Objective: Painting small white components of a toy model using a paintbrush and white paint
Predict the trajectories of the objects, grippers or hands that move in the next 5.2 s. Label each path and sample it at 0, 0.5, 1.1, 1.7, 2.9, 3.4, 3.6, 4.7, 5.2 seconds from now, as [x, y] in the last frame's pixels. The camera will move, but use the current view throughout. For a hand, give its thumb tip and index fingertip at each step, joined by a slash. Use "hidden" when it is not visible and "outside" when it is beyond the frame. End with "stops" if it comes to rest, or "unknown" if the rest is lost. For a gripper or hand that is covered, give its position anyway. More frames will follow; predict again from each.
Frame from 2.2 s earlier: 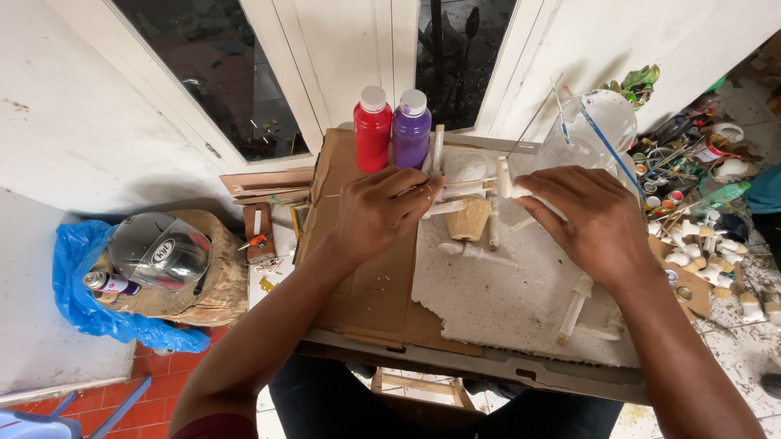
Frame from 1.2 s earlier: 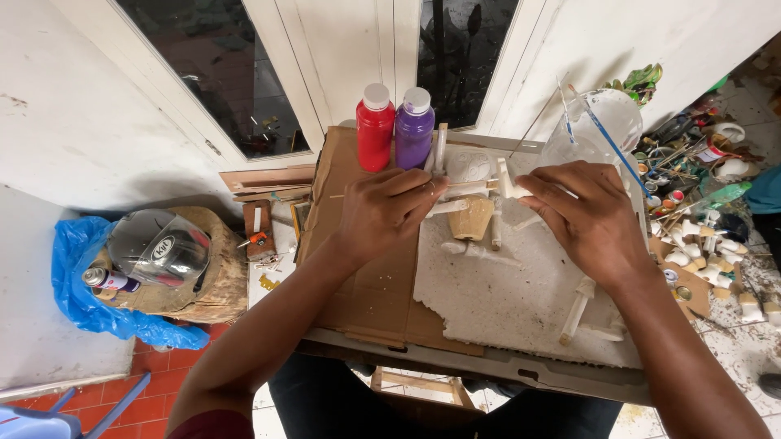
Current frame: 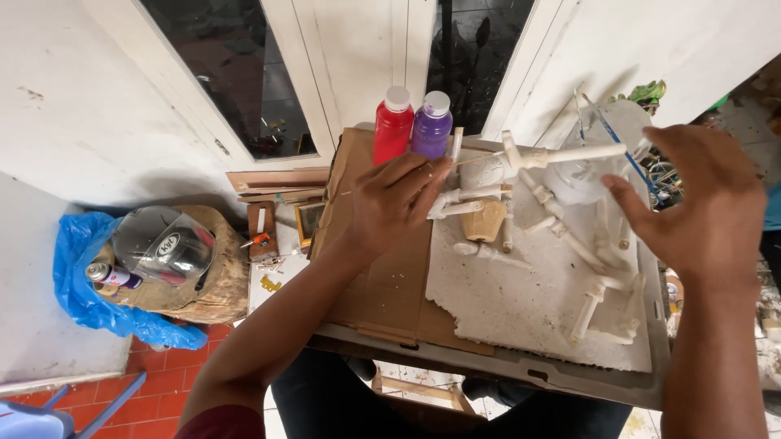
white toy leg piece on a thin wooden skewer: [532, 159] [532, 134] [537, 135] [535, 133] [539, 139] [542, 144] stops
blue-handled paintbrush: [619, 143] [625, 150] [711, 149] [659, 144] [623, 205] [623, 205] [621, 203] [621, 196] [611, 213]
left hand: [442, 170]/[445, 165] [445, 165]/[447, 156] [451, 171]/[455, 164] [450, 173]/[454, 165] [457, 175]/[459, 173] stops
right hand: [606, 173]/[648, 135] [634, 169]/[634, 152] [725, 141]/[708, 149] [646, 140]/[652, 154] [647, 210]/[623, 203] [647, 208]/[621, 201] [640, 205]/[617, 198] [640, 204]/[616, 193] [630, 215]/[602, 207]

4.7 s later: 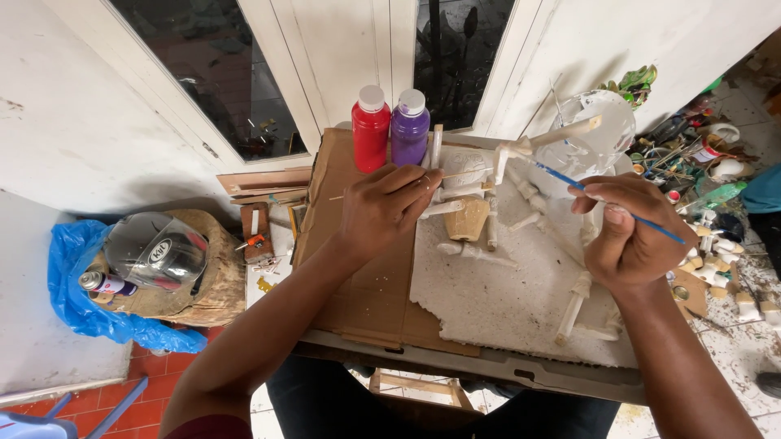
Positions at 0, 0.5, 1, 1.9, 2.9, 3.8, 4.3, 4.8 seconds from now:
blue-handled paintbrush: [598, 195] [590, 212] [593, 214] [590, 210] [574, 213] [569, 218] [536, 201] [529, 193]
left hand: [432, 179]/[439, 174] [431, 179]/[438, 174] [431, 180]/[438, 174] [430, 180]/[437, 174] [430, 178]/[436, 174] [431, 178]/[435, 174] [430, 182]/[438, 176] [427, 173]/[423, 184]
right hand: [619, 202]/[595, 190] [610, 213]/[583, 204] [614, 218]/[589, 206] [611, 214]/[587, 202] [589, 218]/[569, 209] [585, 223]/[565, 213] [529, 196]/[526, 185] [523, 185]/[520, 179]

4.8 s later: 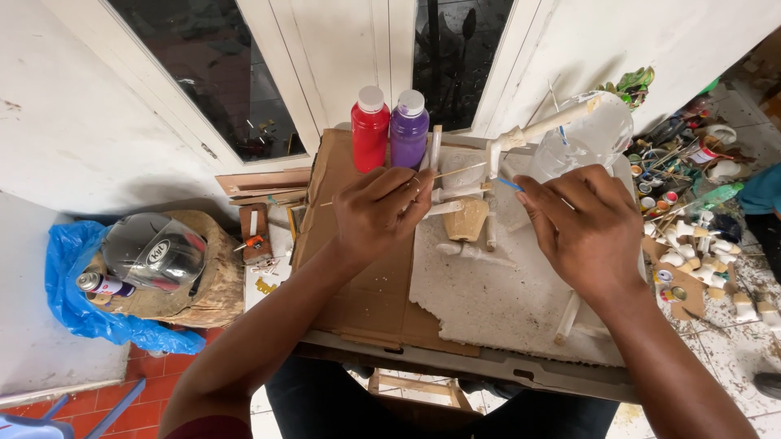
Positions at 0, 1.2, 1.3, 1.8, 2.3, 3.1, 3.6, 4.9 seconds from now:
white toy leg piece on a thin wooden skewer: [515, 138] [516, 139] [516, 139] [502, 125] [503, 126] [508, 135] stops
blue-handled paintbrush: [530, 194] [531, 189] [526, 193] [561, 222] [547, 221] [553, 195] [559, 206] [554, 200]
left hand: [428, 174]/[424, 184] [431, 178]/[426, 189] [432, 178]/[424, 192] [425, 171]/[426, 169] [426, 174]/[427, 167] [429, 173]/[429, 175] [434, 175]/[424, 187] [432, 177]/[423, 186]
right hand: [524, 186]/[520, 180] [530, 183]/[521, 178] [523, 185]/[515, 182] [564, 241]/[566, 225] [568, 238]/[554, 236] [581, 212]/[556, 208] [582, 223]/[562, 216] [580, 219]/[558, 213]

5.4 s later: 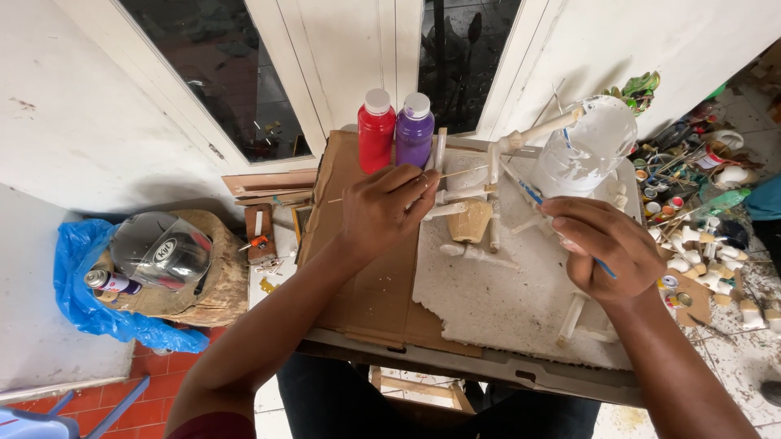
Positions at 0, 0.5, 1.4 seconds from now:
blue-handled paintbrush: [556, 216] [568, 222] [630, 147]
left hand: [435, 177]/[426, 189] [435, 177]/[422, 191] [428, 174]/[430, 166]
right hand: [578, 235]/[561, 223] [589, 244]/[577, 229] [617, 142]/[617, 148]

